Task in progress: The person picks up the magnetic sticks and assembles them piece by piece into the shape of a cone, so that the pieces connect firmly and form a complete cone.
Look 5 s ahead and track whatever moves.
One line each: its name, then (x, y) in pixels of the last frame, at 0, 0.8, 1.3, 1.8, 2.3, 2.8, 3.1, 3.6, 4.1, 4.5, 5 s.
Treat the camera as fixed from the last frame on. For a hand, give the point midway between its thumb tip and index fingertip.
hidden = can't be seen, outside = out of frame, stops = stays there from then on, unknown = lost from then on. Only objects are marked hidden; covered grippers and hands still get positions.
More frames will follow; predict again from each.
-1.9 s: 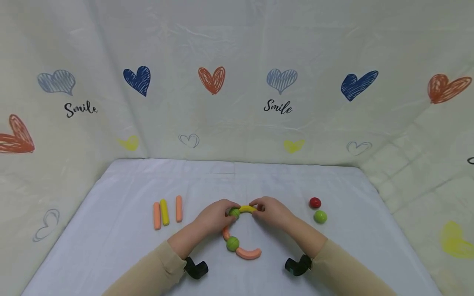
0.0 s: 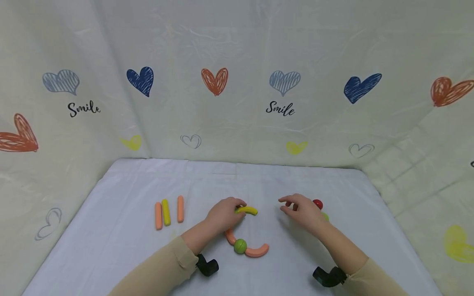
green magnetic ball: (325, 217) (321, 218) (321, 217) (320, 218) (307, 217) (285, 218) (271, 219) (260, 217) stops
right hand: (287, 206) (327, 216) (327, 217) (325, 218) (311, 219) (291, 220) (276, 221) (265, 220) (265, 219) (266, 219) (268, 216)

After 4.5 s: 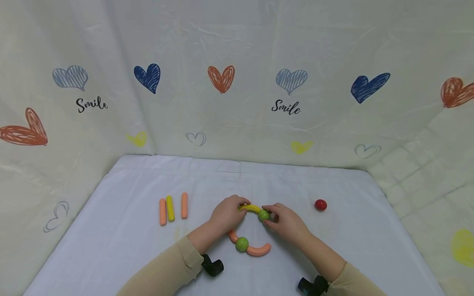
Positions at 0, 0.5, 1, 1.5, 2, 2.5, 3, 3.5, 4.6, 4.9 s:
green magnetic ball: (241, 244) (241, 244) (241, 244) (241, 244) (242, 245) (244, 246) (247, 248) (248, 248) stops
pink curved magnetic stick: (259, 251) (259, 251) (259, 251) (259, 251) (258, 252) (261, 249) (262, 244) (263, 242) stops
right hand: (269, 218) (272, 215) (273, 224) (271, 243) (270, 252) (271, 247) (271, 242) (272, 240) (271, 239) (274, 231)

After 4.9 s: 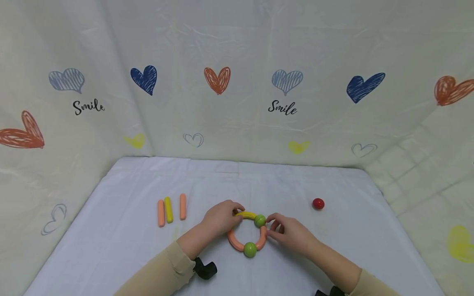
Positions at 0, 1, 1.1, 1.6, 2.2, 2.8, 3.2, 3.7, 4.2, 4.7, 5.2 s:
yellow curved magnetic stick: (247, 215) (247, 216) (247, 216) (242, 215) (237, 216) (237, 217) (237, 217) (235, 213) stops
green magnetic ball: hidden (232, 222) (233, 223) (232, 228) stops
pink curved magnetic stick: (233, 240) (236, 242) (236, 243) (242, 245) (247, 244) (248, 245) (249, 245) (248, 239) stops
green magnetic ball: (250, 250) (253, 251) (254, 250) (260, 245) (264, 237) (264, 237) (264, 237) (263, 230) stops
pink curved magnetic stick: (262, 238) (264, 237) (264, 237) (265, 229) (263, 222) (262, 221) (262, 221) (260, 215) stops
green magnetic ball: (259, 220) (260, 221) (260, 220) (255, 215) (250, 211) (250, 211) (249, 211) (248, 206) stops
left hand: (249, 217) (245, 224) (244, 224) (242, 230) (241, 232) (241, 225) (242, 227) (241, 224) (241, 223) (231, 216) (208, 204)
right hand: (271, 231) (267, 222) (267, 221) (263, 215) (259, 210) (272, 224) (270, 230) (269, 223) stops

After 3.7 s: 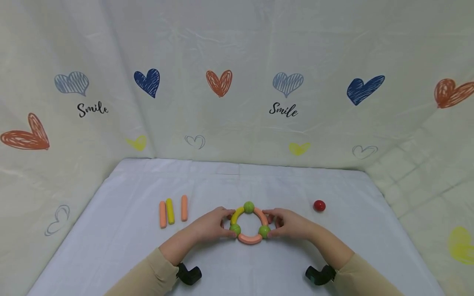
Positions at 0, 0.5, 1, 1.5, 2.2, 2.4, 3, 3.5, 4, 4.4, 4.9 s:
pink straight magnetic stick: (184, 208) (184, 208) (184, 208) (184, 208) (184, 208) (186, 207) (192, 204) (197, 202) (204, 199) (210, 199) (222, 197)
left hand: (242, 225) (242, 224) (233, 218) (209, 205) (192, 200) (194, 201) (200, 202) (204, 199) (213, 197) (217, 199) (229, 197)

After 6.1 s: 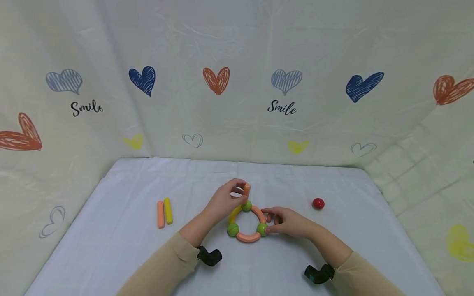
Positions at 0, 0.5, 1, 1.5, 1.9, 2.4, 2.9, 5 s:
yellow straight magnetic stick: (168, 210) (168, 210) (168, 210) (168, 210) (168, 210) (168, 210) (168, 210) (191, 204)
left hand: (254, 192) (256, 193) (255, 193) (243, 190) (222, 188) (188, 197) (174, 205) (197, 203)

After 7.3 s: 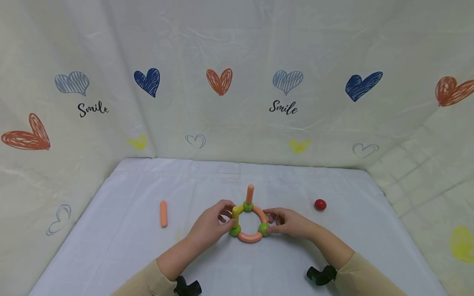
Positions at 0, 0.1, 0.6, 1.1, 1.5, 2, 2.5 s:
green magnetic ball: (235, 231) (235, 231) (235, 231) (235, 231) (234, 230) (233, 227) (230, 220)
pink curved magnetic stick: (250, 238) (250, 238) (250, 238) (250, 238) (249, 238) (246, 238) (238, 234)
green magnetic ball: (264, 229) (264, 229) (264, 229) (264, 229) (263, 229) (262, 230) (256, 234)
yellow straight magnetic stick: (235, 217) (235, 217) (235, 218) (235, 217) (234, 217) (233, 215) (231, 208)
left hand: (242, 215) (242, 215) (239, 218) (235, 228) (236, 233) (236, 230) (233, 223)
right hand: (271, 222) (271, 222) (271, 222) (270, 225) (270, 228) (268, 229) (265, 235)

